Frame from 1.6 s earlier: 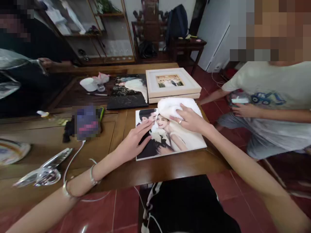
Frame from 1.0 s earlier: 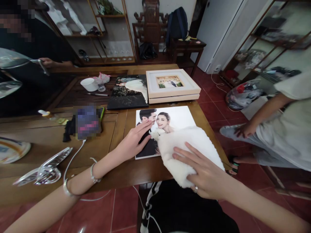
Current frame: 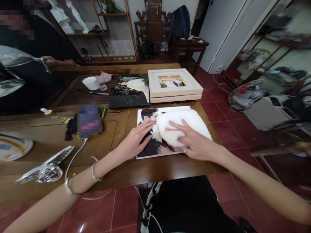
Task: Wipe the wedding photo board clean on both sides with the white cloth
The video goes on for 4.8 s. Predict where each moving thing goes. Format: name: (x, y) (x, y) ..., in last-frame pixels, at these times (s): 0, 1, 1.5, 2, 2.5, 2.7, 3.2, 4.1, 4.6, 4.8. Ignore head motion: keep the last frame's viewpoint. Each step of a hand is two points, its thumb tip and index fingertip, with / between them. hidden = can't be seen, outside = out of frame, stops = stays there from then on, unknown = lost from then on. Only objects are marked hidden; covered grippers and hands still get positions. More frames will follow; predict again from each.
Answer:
fluffy white cloth: (183, 128) (174, 113) (187, 156) (174, 116) (180, 127) (186, 150) (188, 121) (181, 154) (196, 126) (173, 112)
right hand: (180, 146)/(179, 151) (168, 127)/(166, 128) (184, 188)/(183, 192) (163, 126)/(163, 128) (177, 143)/(174, 146) (184, 176)/(184, 181) (178, 133)/(179, 135) (181, 184)/(178, 187) (186, 133)/(194, 140) (161, 118)/(170, 124)

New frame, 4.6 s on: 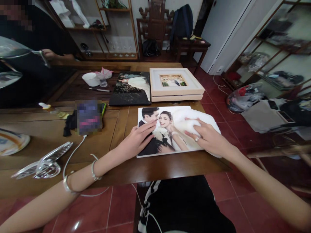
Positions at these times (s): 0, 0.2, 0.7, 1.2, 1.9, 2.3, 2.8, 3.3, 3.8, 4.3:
fluffy white cloth: (197, 126) (174, 111) (170, 109) (194, 117) (200, 127) (191, 110) (204, 144) (199, 129) (189, 115) (191, 148)
right hand: (187, 132)/(195, 140) (162, 117)/(171, 123) (162, 116)/(168, 121) (190, 125)/(198, 130) (195, 134)/(197, 137) (183, 111)/(193, 118) (198, 165)/(211, 173) (187, 134)/(194, 140) (179, 121)/(190, 127) (188, 170)/(193, 177)

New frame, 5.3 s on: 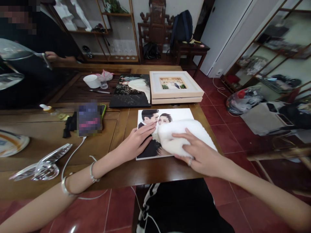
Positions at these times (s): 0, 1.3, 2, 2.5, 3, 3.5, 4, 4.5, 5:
fluffy white cloth: (186, 138) (181, 128) (177, 121) (179, 131) (189, 133) (164, 133) (185, 153) (162, 113) (174, 112)
left hand: (150, 137)/(158, 128) (150, 138)/(158, 129) (151, 137)/(158, 127) (151, 135)/(157, 125) (151, 136)/(158, 125) (145, 130)/(152, 116) (151, 137)/(159, 124) (152, 138)/(158, 129) (151, 138)/(158, 129)
right hand: (178, 156)/(184, 161) (177, 144)/(175, 148) (166, 134)/(169, 135) (176, 151)/(175, 155) (181, 149)/(180, 151) (156, 158)/(151, 155) (190, 180)/(188, 186) (157, 119)/(160, 123) (171, 120)/(172, 121)

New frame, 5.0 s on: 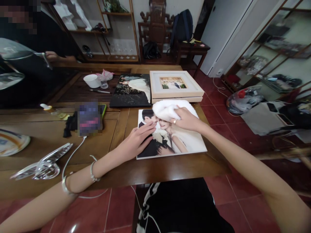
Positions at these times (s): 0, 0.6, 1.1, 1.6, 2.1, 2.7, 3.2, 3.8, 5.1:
fluffy white cloth: (174, 111) (195, 134) (195, 140) (185, 111) (195, 143) (183, 119) (183, 124) (183, 134) (184, 134)
right hand: (171, 119)/(172, 121) (196, 151)/(196, 155) (197, 157)/(194, 159) (184, 116)/(185, 118) (197, 166)/(200, 172) (180, 128)/(183, 131) (178, 138)/(183, 141) (178, 150)/(178, 152) (179, 152)/(180, 155)

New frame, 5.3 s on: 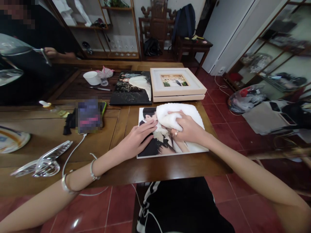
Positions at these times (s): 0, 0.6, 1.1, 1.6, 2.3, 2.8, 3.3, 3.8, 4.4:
fluffy white cloth: (179, 118) (185, 142) (194, 137) (171, 127) (183, 153) (182, 118) (155, 111) (191, 113) (203, 151)
left hand: (152, 136)/(160, 127) (151, 136)/(159, 128) (152, 136)/(159, 127) (147, 130)/(154, 115) (152, 132)/(157, 122) (156, 140)/(160, 130) (155, 140)/(160, 130) (155, 140)/(160, 129) (154, 136)/(160, 126)
right hand: (172, 129)/(170, 130) (179, 163)/(178, 168) (190, 154)/(193, 160) (165, 146)/(161, 146) (192, 182)/(193, 190) (182, 124)/(184, 126) (153, 120)/(157, 122) (192, 117)/(193, 119) (210, 176)/(213, 184)

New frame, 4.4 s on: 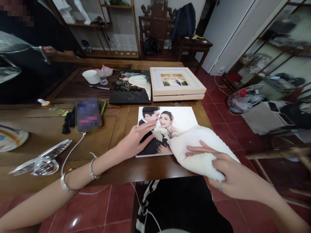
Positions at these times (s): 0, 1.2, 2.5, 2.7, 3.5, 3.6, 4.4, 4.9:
fluffy white cloth: (202, 150) (196, 131) (191, 126) (196, 148) (180, 109) (180, 111) (181, 132) (177, 116)
right hand: (209, 175)/(212, 183) (200, 148)/(201, 150) (189, 140)/(194, 144) (195, 171)/(201, 180) (175, 117)/(179, 119) (174, 121)/(178, 123) (176, 152)/(177, 156) (168, 127)/(168, 128)

